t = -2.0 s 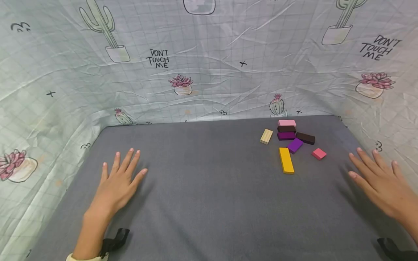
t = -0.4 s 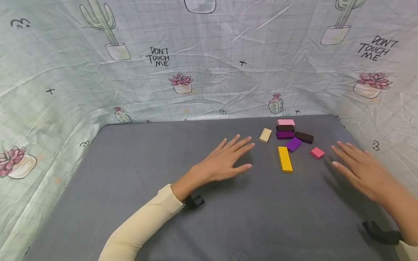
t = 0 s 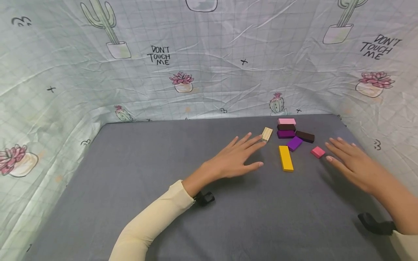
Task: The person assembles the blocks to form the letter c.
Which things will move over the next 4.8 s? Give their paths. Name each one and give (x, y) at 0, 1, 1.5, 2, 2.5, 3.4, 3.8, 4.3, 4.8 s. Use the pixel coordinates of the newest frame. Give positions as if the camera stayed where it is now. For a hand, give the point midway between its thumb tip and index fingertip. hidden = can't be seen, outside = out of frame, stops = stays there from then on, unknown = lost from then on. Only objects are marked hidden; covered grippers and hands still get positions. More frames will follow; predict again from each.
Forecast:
long yellow block: (286, 159) (286, 159) (286, 159) (286, 159) (287, 158) (286, 159) (280, 157) (271, 153) (256, 156)
left hand: (264, 153) (284, 154) (290, 159) (290, 162) (290, 162) (289, 162) (283, 161) (273, 158) (257, 160)
right hand: (326, 152) (312, 149) (313, 148) (306, 145) (298, 144) (292, 148) (294, 148) (295, 149) (299, 155)

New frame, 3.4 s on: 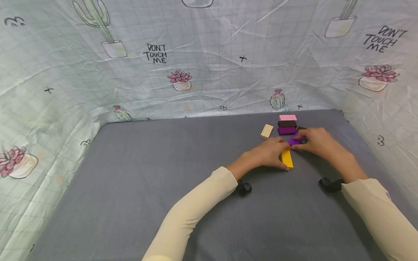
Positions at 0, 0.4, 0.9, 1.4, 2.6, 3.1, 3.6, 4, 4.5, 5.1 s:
long yellow block: (287, 157) (280, 155) (272, 152) (256, 154) (225, 147) (215, 146) (210, 147) (209, 146) stops
bright purple block: (295, 141) (294, 142) (297, 143) (300, 148) (289, 148) (281, 149) (271, 151) (264, 155) (258, 157) (250, 159)
left hand: (290, 160) (284, 159) (274, 156) (257, 159) (224, 153) (214, 151) (210, 152) (208, 151) stops
right hand: (293, 145) (295, 146) (296, 147) (300, 152) (291, 154) (283, 156) (273, 159) (267, 161) (260, 163) (251, 165)

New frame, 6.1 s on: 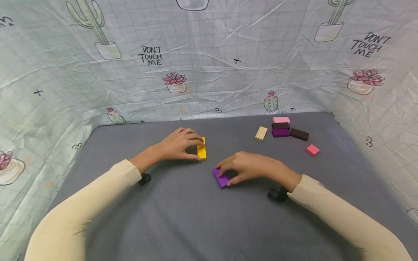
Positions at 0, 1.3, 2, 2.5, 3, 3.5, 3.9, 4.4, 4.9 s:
bright purple block: (221, 178) (207, 169) stops
right hand: (221, 182) (209, 173) (210, 172) (207, 173) stops

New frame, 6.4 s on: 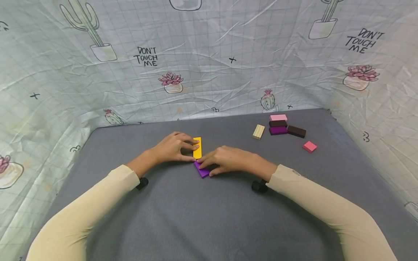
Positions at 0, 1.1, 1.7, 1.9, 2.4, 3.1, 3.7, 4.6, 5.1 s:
light natural wood block: (259, 132) (259, 132) (259, 132) (259, 132) (259, 132) (257, 132) (255, 132) (255, 132) (250, 132)
right hand: (203, 172) (231, 144) (242, 139) (244, 137) (251, 135) (257, 136) (253, 136) (253, 136) (247, 135)

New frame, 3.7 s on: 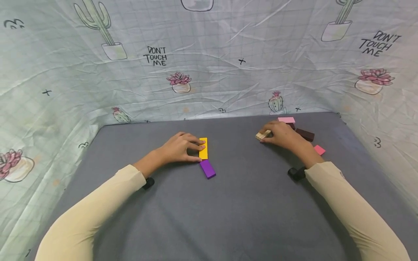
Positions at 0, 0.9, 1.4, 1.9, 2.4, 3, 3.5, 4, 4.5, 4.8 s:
light natural wood block: (263, 134) (263, 134) (258, 134) (251, 132) (244, 132) (235, 130) (229, 131) (224, 130) (219, 129) (216, 130)
right hand: (260, 138) (260, 138) (255, 137) (248, 134) (241, 135) (232, 133) (226, 134) (220, 133) (216, 132) (213, 133)

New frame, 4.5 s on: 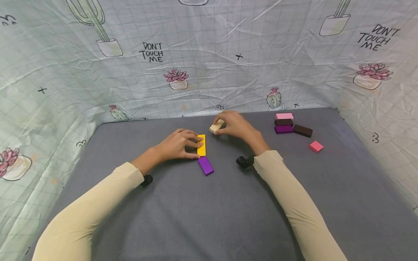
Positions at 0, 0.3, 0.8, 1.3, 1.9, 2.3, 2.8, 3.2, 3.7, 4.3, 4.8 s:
light natural wood block: (216, 126) (214, 127) (211, 127) (208, 127) (207, 128) stops
left hand: (199, 152) (199, 152) (199, 152) (199, 152) (199, 151) (199, 152) (200, 152) (200, 151) (200, 149) (202, 138) (201, 140)
right hand: (214, 130) (211, 130) (208, 130) (204, 129) stops

